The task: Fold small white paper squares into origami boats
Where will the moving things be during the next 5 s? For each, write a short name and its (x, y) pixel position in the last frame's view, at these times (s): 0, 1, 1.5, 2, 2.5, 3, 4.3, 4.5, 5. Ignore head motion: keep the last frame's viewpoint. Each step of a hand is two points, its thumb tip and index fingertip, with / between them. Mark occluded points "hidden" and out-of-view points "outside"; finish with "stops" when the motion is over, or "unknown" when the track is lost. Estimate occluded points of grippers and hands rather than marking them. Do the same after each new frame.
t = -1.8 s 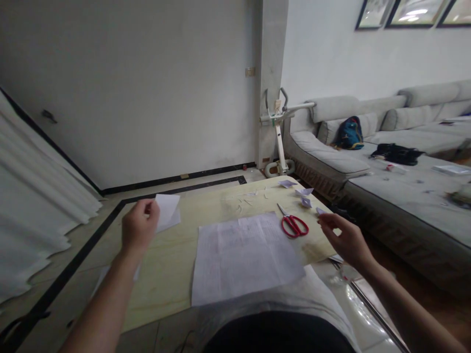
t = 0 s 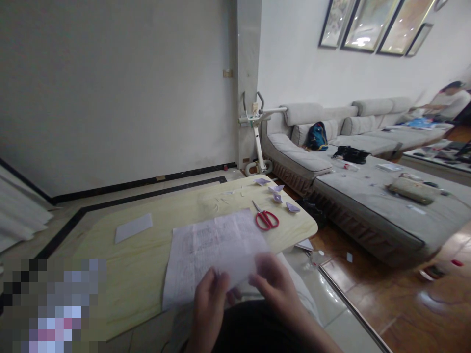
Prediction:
white paper square for folding: (238, 263) (244, 272) (245, 275) (244, 277) (245, 277) (244, 277) (246, 283) (246, 284) (244, 305)
left hand: (230, 271)/(232, 276) (239, 277)/(238, 294) (237, 274)/(237, 297) (236, 275)/(236, 299) (234, 276)/(235, 301) (233, 276)/(234, 299) (237, 280)/(243, 272) (236, 279)/(242, 270) (240, 284)/(244, 280)
right hand: (250, 273)/(253, 266) (253, 264)/(256, 280) (254, 265)/(257, 281) (254, 266)/(258, 283) (254, 266)/(259, 285) (255, 266)/(259, 285) (252, 268)/(257, 287) (252, 270)/(257, 288) (248, 281)/(252, 298)

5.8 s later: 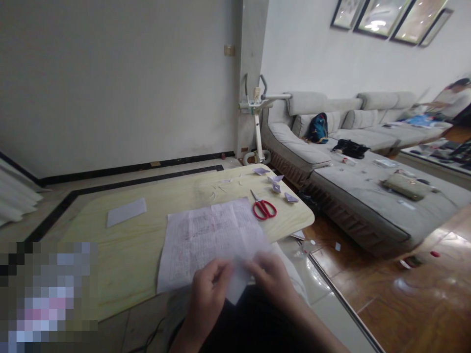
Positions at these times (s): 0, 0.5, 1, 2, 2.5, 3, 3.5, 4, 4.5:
white paper square for folding: (237, 281) (236, 276) (237, 279) (234, 272) (230, 266) (229, 265) (234, 268) (239, 275) (239, 280)
left hand: (232, 262)/(236, 273) (230, 262)/(233, 271) (232, 262)/(235, 274) (224, 258)/(227, 266) (215, 254)/(217, 258) (216, 254)/(219, 259) (225, 257)/(228, 266) (227, 262)/(231, 269) (224, 269)/(226, 264)
right hand: (244, 260)/(255, 277) (241, 261)/(251, 280) (249, 257)/(254, 280) (238, 266)/(245, 284) (238, 263)/(240, 280) (233, 269)/(238, 283) (242, 258)/(246, 275) (246, 258)/(251, 277) (247, 263)/(246, 281)

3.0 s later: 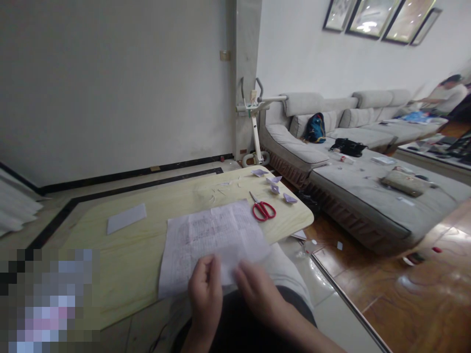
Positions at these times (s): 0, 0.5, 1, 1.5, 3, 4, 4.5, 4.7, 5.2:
white paper square for folding: (230, 268) (235, 270) (240, 278) (241, 282) (236, 263) (244, 266) stops
left hand: (217, 257)/(220, 262) (226, 260)/(229, 269) (228, 265)/(232, 271) (225, 272)/(227, 267) (231, 263)/(231, 266) (130, 249)/(133, 247) unknown
right hand: (234, 271)/(239, 286) (243, 260)/(247, 277) (247, 260)/(252, 279) (247, 265)/(247, 284) (249, 273)/(245, 276) (250, 263)/(250, 264) stops

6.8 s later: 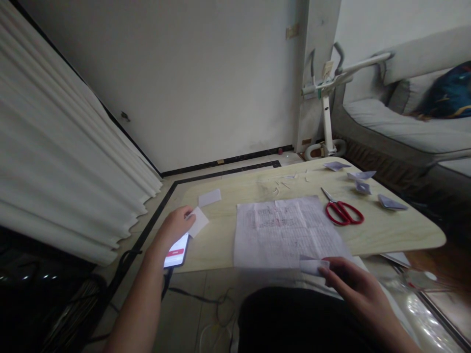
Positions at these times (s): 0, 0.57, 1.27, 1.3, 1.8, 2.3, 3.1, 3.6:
white paper square for folding: (313, 267) (312, 267) (313, 265) (313, 265) (314, 266) (300, 261) (300, 268) (306, 268)
flat white paper piece: (195, 221) (196, 210) (207, 215) (207, 215) (183, 205) (345, 298) (374, 335) (267, 253)
left hand: (194, 215)/(197, 215) (185, 214)/(186, 216) (199, 223)/(198, 222) (199, 223)/(198, 222) (178, 218)/(173, 222) (306, 277)/(307, 280) (333, 315)/(336, 310) (245, 250)/(244, 251)
right hand: (320, 268)/(320, 270) (319, 266)/(320, 272) (320, 266)/(321, 268) (319, 266)/(321, 268) (321, 266)/(320, 268) (300, 261)/(299, 260) (314, 281)/(300, 269) (315, 272)/(311, 268)

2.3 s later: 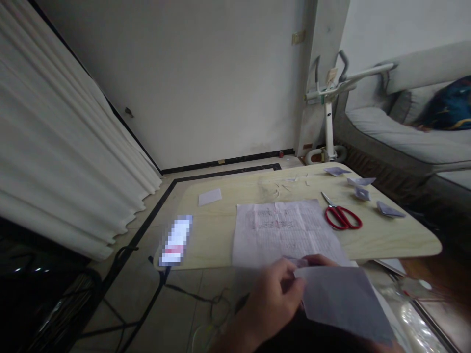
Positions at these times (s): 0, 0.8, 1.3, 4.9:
flat white paper piece: (341, 300) (369, 337) (265, 253) hidden
left hand: (303, 278)/(304, 281) (329, 316)/(331, 312) (244, 250)/(243, 250) (191, 223)/(180, 220)
right hand: (298, 263)/(296, 261) (310, 283)/(297, 271) (312, 274)/(308, 270) (308, 274)/(306, 278)

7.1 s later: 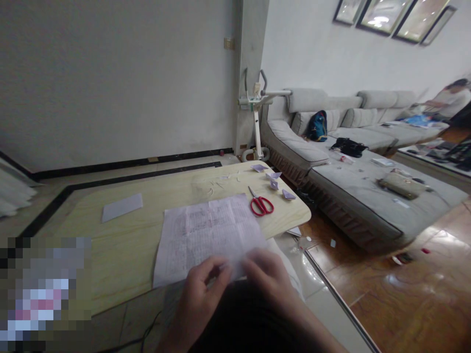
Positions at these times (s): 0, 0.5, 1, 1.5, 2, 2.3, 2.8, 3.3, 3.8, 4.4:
white paper square for folding: (235, 267) (236, 281) (237, 269) (234, 273) (235, 271) (239, 272) (239, 272) (239, 272) (237, 271) (238, 285)
right hand: (243, 259)/(247, 275) (242, 268)/(242, 283) (239, 269)/(241, 280) (237, 277)/(237, 278) (239, 273)/(240, 279) (242, 270)/(241, 277) stops

